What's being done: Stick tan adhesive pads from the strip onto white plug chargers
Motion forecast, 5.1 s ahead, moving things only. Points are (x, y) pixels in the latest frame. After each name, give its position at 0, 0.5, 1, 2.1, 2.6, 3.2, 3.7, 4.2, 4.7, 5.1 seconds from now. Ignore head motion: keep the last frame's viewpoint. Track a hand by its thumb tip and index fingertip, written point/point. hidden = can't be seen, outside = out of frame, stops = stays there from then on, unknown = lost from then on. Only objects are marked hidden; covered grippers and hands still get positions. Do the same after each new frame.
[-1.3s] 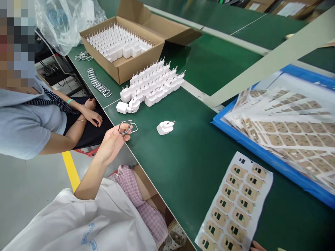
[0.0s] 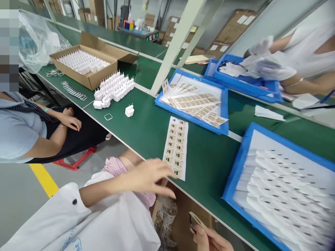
white plug charger: (129, 111) (137, 120) (150, 134) (174, 168) (175, 168) (173, 172) stops
tan adhesive pad: hidden hidden (235, 241) (197, 174) (194, 175) (188, 178) (175, 176) stops
left hand: (174, 196)/(173, 177) (142, 116)/(141, 110) (153, 142)/(150, 128) (182, 183)/(175, 164) (173, 177)/(183, 163) (172, 183)/(181, 173) (170, 179)/(182, 174) (172, 182)/(182, 175) stops

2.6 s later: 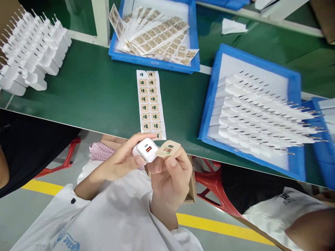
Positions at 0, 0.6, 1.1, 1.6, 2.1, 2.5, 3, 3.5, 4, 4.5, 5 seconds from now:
white plug charger: (146, 150) (147, 153) (144, 153) (144, 157) (144, 157) (144, 156) (144, 155) (141, 153) (145, 158) (148, 159) (150, 159)
tan adhesive pad: (169, 149) (164, 151) (150, 155) (149, 157) (148, 157) (149, 156) (148, 155) (144, 153) (147, 159) (149, 159) (148, 156)
left hand: (147, 162)/(155, 136) (148, 167)/(157, 146) (144, 168)/(158, 147) (146, 172)/(157, 151) (145, 173)/(157, 150) (148, 172)/(157, 150) (150, 168)/(154, 149) (145, 165)/(151, 146) (138, 165)/(154, 153) (151, 170)/(156, 156) (160, 178)/(157, 155)
right hand: (169, 154)/(165, 165) (167, 155)/(166, 170) (156, 159)/(157, 171) (155, 162)/(156, 175) (154, 162)/(156, 174) (153, 161)/(155, 172) (149, 160)/(153, 171) (148, 154)/(157, 166) (149, 155)/(158, 170) (156, 148)/(155, 170) (150, 141)/(158, 164)

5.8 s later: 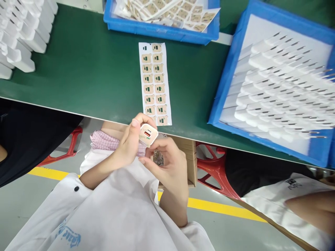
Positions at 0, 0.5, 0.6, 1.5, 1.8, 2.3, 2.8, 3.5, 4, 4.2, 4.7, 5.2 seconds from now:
white plug charger: (148, 135) (152, 144) (151, 145) (152, 146) (154, 149) (154, 152) (156, 155) (156, 152) (157, 141) (179, 157) outside hidden
tan adhesive pad: (148, 135) (156, 143) (157, 144) (160, 146) (162, 149) (162, 150) (164, 152) (177, 146) hidden hidden hidden hidden
left hand: (136, 116)/(152, 131) (158, 163)/(153, 135) (154, 159)/(154, 135) (158, 162)/(159, 137) (159, 165)/(162, 139) (154, 169)/(164, 143) (158, 173)/(162, 145) (162, 171)/(161, 145) (165, 161)/(164, 132) (186, 170)/(179, 148) (187, 145)/(187, 135) (135, 111)/(136, 111)
right hand: (135, 154)/(149, 151) (162, 151)/(155, 159) (160, 154)/(157, 162) (164, 154)/(165, 165) (163, 151)/(167, 164) (164, 149)/(167, 160) (168, 141)/(168, 151) (178, 142)/(180, 148) (168, 142)/(166, 139) (164, 168)/(166, 142) outside unknown

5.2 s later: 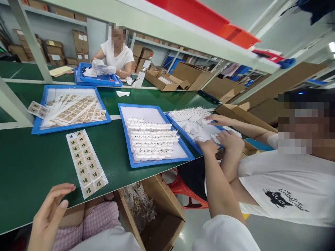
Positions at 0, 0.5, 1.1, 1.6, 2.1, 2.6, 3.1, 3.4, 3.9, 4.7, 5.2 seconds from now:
strip of tan adhesive pads: (86, 162) (87, 161) (91, 173) (93, 177) (90, 178) (86, 181) (69, 167) stops
white plug charger: outside outside outside outside outside outside outside outside outside outside (48, 249)
tan adhesive pad: (80, 133) (80, 133) (80, 133) hidden hidden hidden (69, 181) (68, 173) (81, 182) outside outside
left hand: (66, 197)/(70, 193) (87, 180)/(86, 163) (90, 198)/(91, 180) (79, 158)/(81, 144) (80, 157)/(81, 148) (80, 161)/(82, 146) (41, 159)/(38, 145) outside outside outside/(58, 234) outside/(63, 235)

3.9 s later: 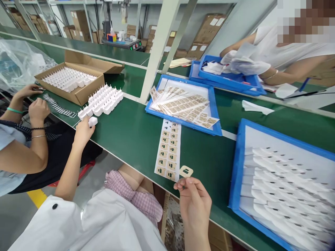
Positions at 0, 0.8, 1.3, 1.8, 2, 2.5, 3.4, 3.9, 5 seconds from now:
white plug charger: (93, 121) (171, 201) (174, 202) (174, 203) (173, 203) (172, 201) (176, 197) (179, 197) (173, 208)
tan adhesive pad: (186, 172) (184, 212) (181, 208) (179, 206) (178, 206) (177, 204) (180, 198) hidden (178, 207)
left hand: (94, 126)/(92, 119) (173, 237)/(184, 200) (185, 233)/(185, 204) (182, 224)/(183, 203) (180, 220)/(182, 204) (182, 217)/(182, 202) (170, 197)/(180, 196) (175, 220)/(182, 200) (183, 243)/(176, 201)
right hand: (187, 177)/(185, 181) (193, 222)/(191, 240) (188, 218)/(189, 238) (185, 215)/(186, 235) (185, 215)/(186, 235) (181, 211)/(183, 231) (173, 193)/(181, 211) (167, 186)/(184, 212) (180, 215)/(178, 218)

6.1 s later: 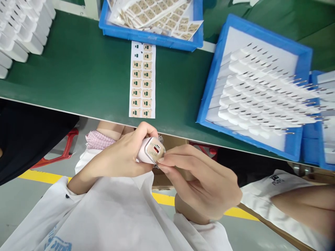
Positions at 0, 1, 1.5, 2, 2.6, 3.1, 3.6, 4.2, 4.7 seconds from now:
strip of tan adhesive pads: (142, 79) (142, 79) (142, 79) (142, 79) (142, 79) (142, 79) (142, 79) (140, 85) (140, 92)
white plug charger: (151, 151) (152, 157) (140, 144) (155, 130) (250, 141) outside hidden hidden hidden
tan adhesive pad: (155, 150) (158, 149) (174, 145) hidden hidden hidden hidden hidden hidden
left hand: (154, 164)/(152, 142) (147, 164)/(151, 148) (144, 153)/(154, 123) (158, 139)/(159, 125) (214, 140)/(206, 126) unknown
right hand: (161, 157)/(159, 167) (160, 139)/(162, 149) (177, 141)/(177, 147) unknown

